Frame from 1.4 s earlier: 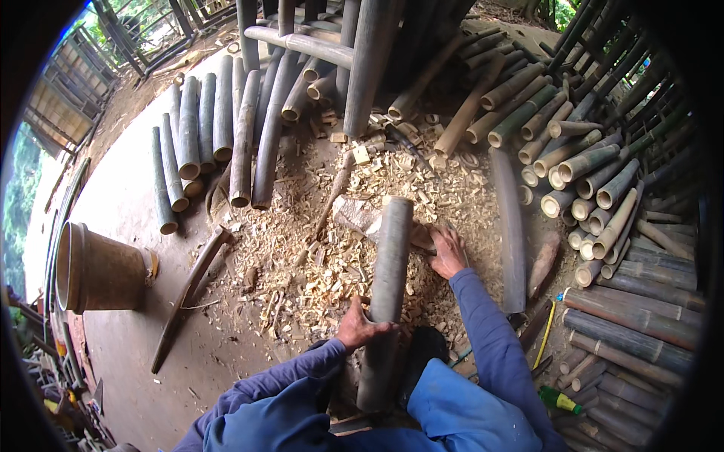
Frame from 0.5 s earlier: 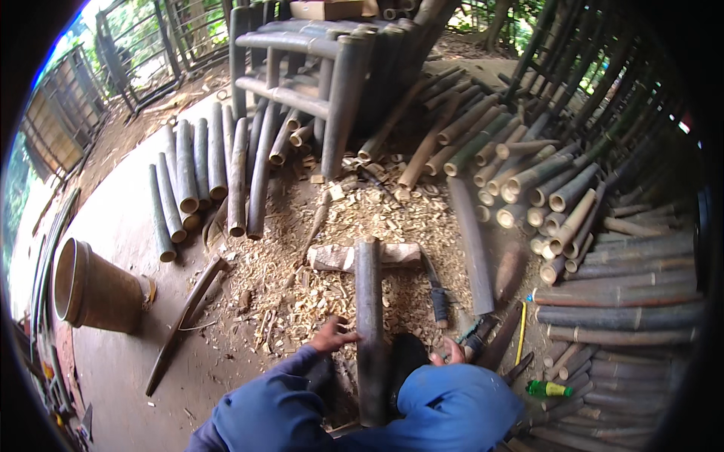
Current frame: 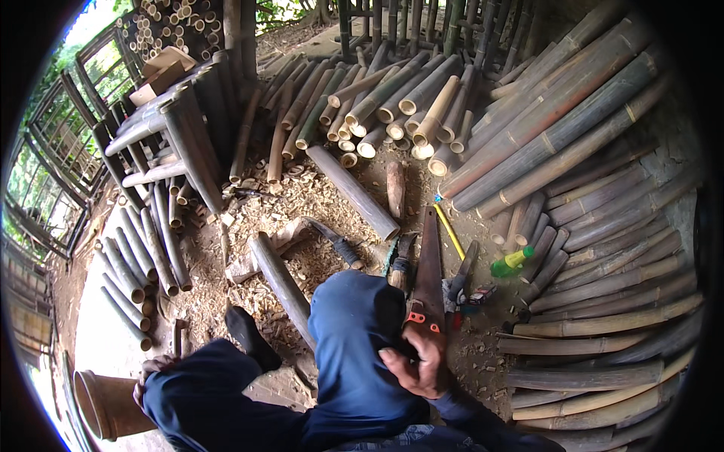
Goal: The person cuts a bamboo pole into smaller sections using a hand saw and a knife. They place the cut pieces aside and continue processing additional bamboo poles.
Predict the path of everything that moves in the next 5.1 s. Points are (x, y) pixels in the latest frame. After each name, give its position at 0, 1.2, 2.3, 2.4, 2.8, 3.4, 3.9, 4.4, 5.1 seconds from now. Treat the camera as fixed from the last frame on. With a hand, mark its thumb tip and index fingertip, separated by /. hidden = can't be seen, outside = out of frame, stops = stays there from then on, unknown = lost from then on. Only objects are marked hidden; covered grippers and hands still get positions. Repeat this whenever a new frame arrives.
thick gray bamboo section: (285, 292) (285, 292) (285, 292) (284, 304) (304, 300) (310, 296) (311, 285) (299, 289) (289, 283)
long dark-bladed knife: (400, 263) hidden hidden hidden hidden hidden (258, 214) (332, 243) (293, 248)
left hand: (172, 365)/(174, 357) (157, 384)/(154, 378) (262, 278)/(261, 286) (282, 286)/(289, 300) (305, 278)/(294, 286) (298, 264)/(293, 282) (321, 263)/(310, 270) (314, 276)/(304, 280) (191, 277)/(178, 291)
right hand: (390, 339)/(405, 339) (453, 274)/(452, 279) (318, 295)/(321, 288) (302, 300)/(304, 294) (320, 294)/(320, 293) (338, 286)/(338, 285) (283, 244)/(291, 238) (343, 267)/(356, 245) (134, 270)/(120, 268)

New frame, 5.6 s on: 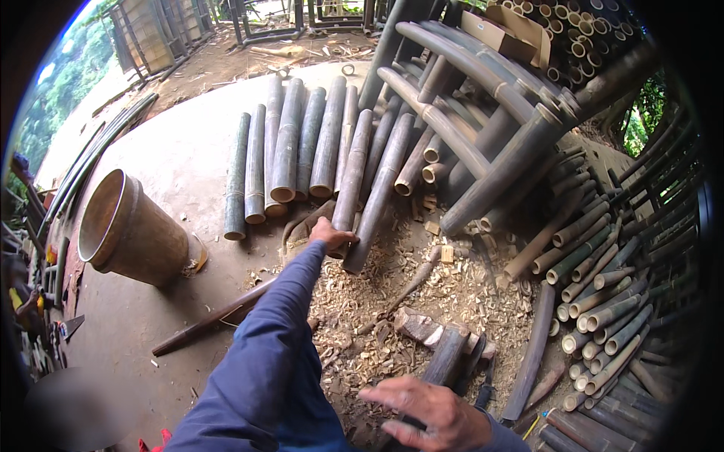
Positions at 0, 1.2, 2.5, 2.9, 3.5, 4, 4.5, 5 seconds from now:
pale brown bamboo pole: (352, 181) (313, 139) (317, 148) stops
long gray bamboo pole: (379, 193) (379, 193) (355, 169) (354, 185) stops
dark purplish bamboo pole: hidden hidden (402, 146) (402, 146) (402, 146) (392, 147) (389, 197) (406, 239)
left hand: (357, 238)/(331, 229) (323, 197)/(303, 195) (355, 236)/(336, 212) (409, 191)/(389, 179) (411, 206)/(394, 192) (372, 175)/(376, 178) (339, 282)/(349, 270) (331, 309)/(341, 307)
right hand: (388, 424)/(368, 391) (412, 393)/(412, 378) (416, 393)/(416, 380) (414, 395)/(414, 382) (414, 395)/(413, 384) (415, 394)/(415, 384) (414, 372)/(412, 364) (403, 310)/(392, 289)

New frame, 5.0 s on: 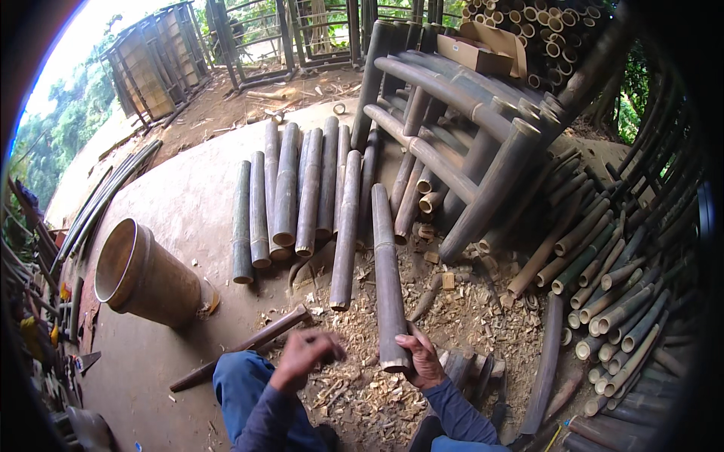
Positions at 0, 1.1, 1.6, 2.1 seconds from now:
long gray bamboo pole: (346, 229) (348, 272) (334, 287) (334, 287)
dark purplish bamboo pole: (387, 275) (397, 323) (391, 323) (369, 310)
left hand: (332, 343)/(342, 341) (362, 356)/(345, 349) (398, 344)/(396, 342) (382, 345)/(361, 333)
right hand: (400, 339)/(391, 320) (404, 393)/(399, 382) (382, 403)/(390, 379) (375, 424)/(382, 407)

